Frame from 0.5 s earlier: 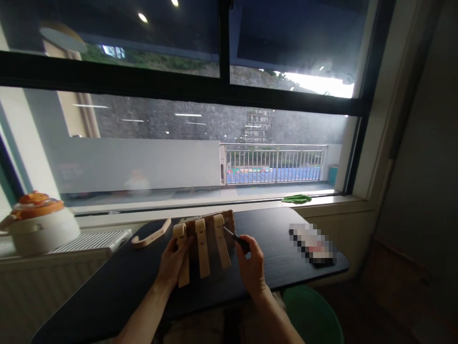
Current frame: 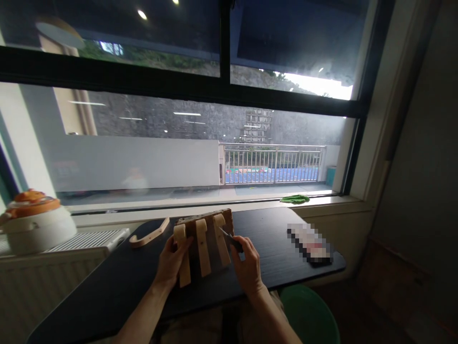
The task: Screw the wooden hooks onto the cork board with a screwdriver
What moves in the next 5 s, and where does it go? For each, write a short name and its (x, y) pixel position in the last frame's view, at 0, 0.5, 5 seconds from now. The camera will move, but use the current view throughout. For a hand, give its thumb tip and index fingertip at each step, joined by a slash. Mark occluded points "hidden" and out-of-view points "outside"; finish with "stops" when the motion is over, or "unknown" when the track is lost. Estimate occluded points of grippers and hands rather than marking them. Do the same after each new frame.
black-handled screwdriver: (233, 240) (232, 235) (306, 234)
right hand: (236, 248)/(233, 239) (238, 243)/(233, 239) (311, 235)/(304, 233)

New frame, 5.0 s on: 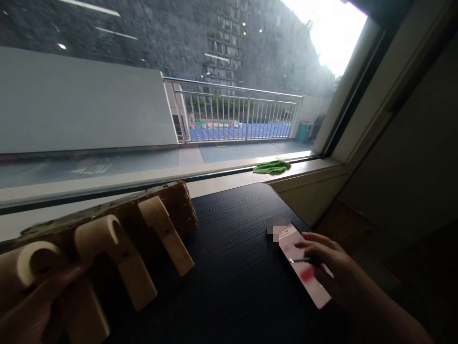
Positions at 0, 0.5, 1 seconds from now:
cork board with three wooden hooks: hidden (104, 253) (97, 262)
black-handled screwdriver: (308, 260) (198, 219) (168, 233)
right hand: (318, 263)/(304, 259) (203, 224)/(191, 207) (171, 239)/(160, 227)

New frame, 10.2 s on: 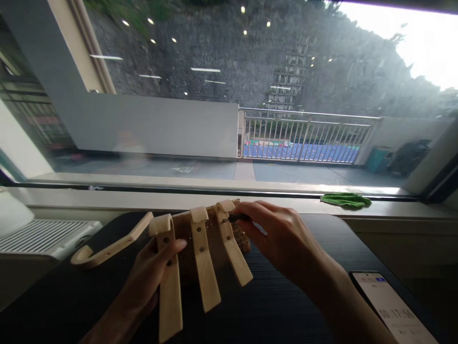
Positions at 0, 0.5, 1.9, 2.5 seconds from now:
cork board with three wooden hooks: (202, 245) (202, 242) (218, 275) (220, 278)
black-handled screwdriver: (239, 217) (240, 216) (261, 230) (267, 228)
left hand: (188, 240)/(186, 231) (187, 238)/(184, 227) (196, 248)/(197, 244) (143, 277)/(138, 283)
right hand: (245, 223)/(235, 213) (255, 223)/(240, 211) (261, 225)/(264, 228) (265, 223)/(270, 226)

